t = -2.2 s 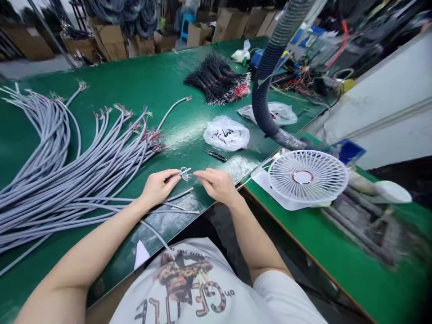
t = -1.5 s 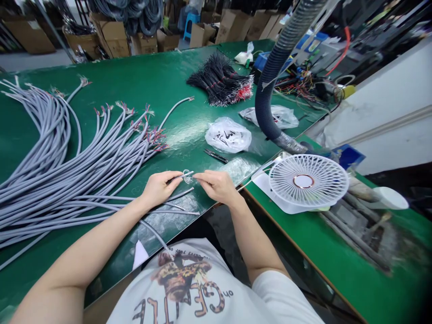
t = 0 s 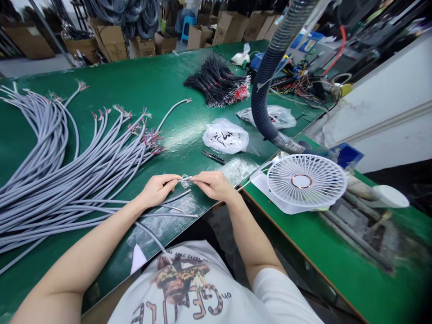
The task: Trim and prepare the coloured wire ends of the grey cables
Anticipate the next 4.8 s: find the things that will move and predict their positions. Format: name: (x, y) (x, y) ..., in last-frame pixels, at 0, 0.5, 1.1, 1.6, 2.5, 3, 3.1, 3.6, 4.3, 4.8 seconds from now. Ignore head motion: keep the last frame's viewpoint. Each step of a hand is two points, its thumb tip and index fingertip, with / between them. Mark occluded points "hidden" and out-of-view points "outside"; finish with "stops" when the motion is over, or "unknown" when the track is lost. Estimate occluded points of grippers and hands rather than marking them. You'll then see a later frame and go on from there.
grey multi-core cable: (182, 180) (181, 178) (184, 177) (180, 174) (170, 172) (171, 172) (172, 171) (167, 163) (171, 170) (179, 178)
black thread snips: (214, 157) (214, 157) (214, 157) (214, 157) (214, 157) (214, 157) (214, 157) (214, 157) (208, 160) (196, 183)
thin black pick tool: (191, 180) (189, 177) (188, 177) (182, 178) (179, 175) (177, 179) (178, 180) (184, 167) (187, 163) (187, 163)
left hand: (177, 181)/(182, 181) (176, 180)/(178, 179) (174, 181)/(184, 176) (174, 178)/(182, 171) (169, 172)/(168, 152) (168, 174)/(172, 157) (170, 175)/(174, 160) (166, 168)/(171, 166) (172, 170)/(173, 175) (180, 182)/(180, 184)
right hand: (195, 181)/(189, 182) (191, 177)/(188, 179) (190, 178)/(187, 180) (182, 180)/(177, 175) (176, 176)/(174, 153) (172, 177)/(170, 183) (176, 178)/(178, 185) (188, 169)/(186, 169) (210, 165)/(207, 161) (196, 187)/(195, 186)

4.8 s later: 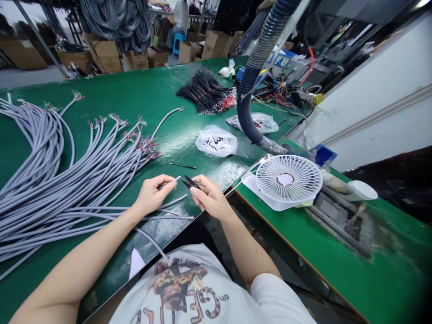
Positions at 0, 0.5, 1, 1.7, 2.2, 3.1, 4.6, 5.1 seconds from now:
grey multi-core cable: (175, 180) (176, 181) (180, 187) (183, 196) (183, 197) (185, 198) (184, 195) (174, 178)
black thread snips: (191, 183) (191, 184) (209, 167) (191, 201) (193, 196) (199, 194) (194, 188) (195, 177)
left hand: (176, 184)/(176, 186) (176, 185)/(176, 186) (179, 189)/(181, 190) (183, 196)/(182, 202) (183, 199)/(181, 205) (184, 199)/(179, 207) (183, 197)/(182, 202) (176, 180)/(174, 175)
right hand: (191, 187)/(190, 187) (190, 189)/(190, 188) (205, 170)/(205, 170) (191, 195)/(194, 199) (194, 195)/(190, 197) (195, 195)/(190, 198) (185, 191)/(185, 195) (179, 178)/(181, 184)

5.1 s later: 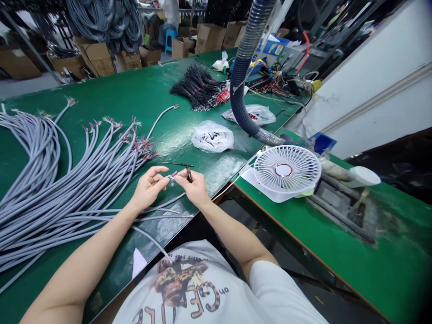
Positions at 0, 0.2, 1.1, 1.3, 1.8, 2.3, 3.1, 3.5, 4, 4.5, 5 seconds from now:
grey multi-core cable: (169, 177) (171, 180) (173, 184) (170, 185) (167, 210) (167, 213) (171, 218) (172, 218) (173, 218) (172, 216) (172, 208)
black thread snips: (189, 175) (182, 190) (186, 170) (184, 187) (176, 231) (180, 210) (179, 219) (178, 220) (179, 220) (172, 205) (226, 125)
left hand: (171, 179)/(170, 174) (173, 184)/(173, 181) (175, 186)/(171, 191) (175, 188)/(170, 193) (168, 203)/(164, 210) (167, 214)/(167, 217) (169, 217)/(168, 222) (172, 218)/(170, 223) (173, 211)/(172, 219) (177, 209)/(175, 212) (175, 209)/(171, 208)
right hand: (175, 177)/(177, 183) (177, 188)/(170, 189) (172, 174)/(178, 179) (175, 188)/(182, 193) (168, 224)/(170, 226) (170, 216)/(172, 220) (183, 225)/(175, 214) (181, 226)/(173, 217) (181, 225)/(174, 221) (172, 206)/(174, 207) (225, 128)/(223, 129)

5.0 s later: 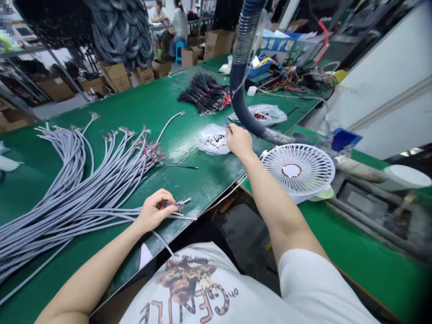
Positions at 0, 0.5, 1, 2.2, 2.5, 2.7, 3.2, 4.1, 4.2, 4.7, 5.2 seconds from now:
grey multi-core cable: (175, 206) (169, 194) (170, 190) (165, 191) (167, 193) (167, 194) (166, 198) (168, 196) stops
black thread snips: (229, 128) (180, 191) (185, 182) (183, 183) (184, 183) (184, 184) (183, 185) (179, 186) stops
left hand: (178, 207)/(174, 206) (174, 194)/(171, 195) (173, 193)/(166, 191) (166, 191)/(162, 192) (166, 195)/(164, 193) (166, 200)/(165, 197) (161, 195)/(165, 201) (169, 200)/(176, 187) (169, 201)/(177, 196) stops
right hand: (228, 130)/(226, 132) (170, 193)/(169, 193) (170, 187)/(172, 189) (168, 187)/(170, 189) (170, 187)/(171, 189) (170, 188)/(171, 191) (168, 190)/(169, 193) (166, 189)/(169, 192) (165, 191)/(168, 195) (165, 197)/(172, 192) (168, 193)/(172, 197)

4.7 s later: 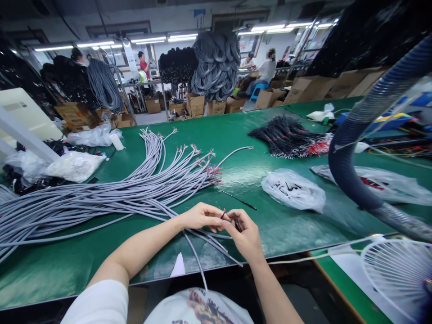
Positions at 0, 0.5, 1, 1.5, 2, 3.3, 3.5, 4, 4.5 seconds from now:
grey multi-core cable: (223, 219) (224, 218) (225, 221) (228, 224) (229, 229) (231, 234) (231, 234) (227, 226) (230, 240)
black thread snips: (237, 222) (236, 220) (243, 230) (237, 231) (236, 235) (240, 243) (241, 244) (237, 228) (305, 189)
left hand: (226, 224)/(230, 222) (226, 224)/(229, 223) (227, 224)/(229, 220) (228, 228)/(232, 221) (226, 229)/(231, 223) (230, 226)/(225, 229) (231, 226)/(226, 230) (230, 224)/(226, 227) (230, 244)/(231, 242)
right hand: (221, 221)/(227, 219) (223, 218)/(224, 224) (238, 228)/(231, 221) (233, 230)/(226, 224) (231, 234)/(229, 233) (232, 242)/(230, 242) (231, 240)/(229, 246) (227, 225)/(223, 221) (298, 188)/(305, 181)

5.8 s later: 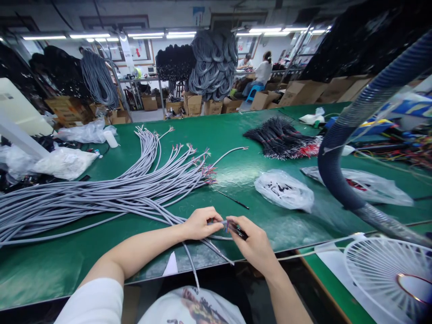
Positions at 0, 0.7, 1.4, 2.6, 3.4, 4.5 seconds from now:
grey multi-core cable: (223, 223) (221, 224) (208, 190) (212, 193) stops
black thread snips: (238, 230) (241, 217) (246, 207) (245, 211) (253, 218) (253, 218)
thin black pick tool: (233, 200) (233, 200) (233, 200) (242, 203) (228, 207) (225, 208)
grey multi-core cable: hidden (227, 230) (227, 230) (219, 203) stops
left hand: (223, 226)/(222, 226) (223, 229)/(222, 227) (208, 193)/(211, 188) (220, 207)/(220, 209) (221, 206)/(222, 201) (219, 205)/(221, 200)
right hand: (230, 227)/(225, 221) (228, 216)/(225, 215) (247, 213)/(246, 205) (249, 211)/(243, 209) (235, 217)/(227, 208) (230, 217)/(223, 208)

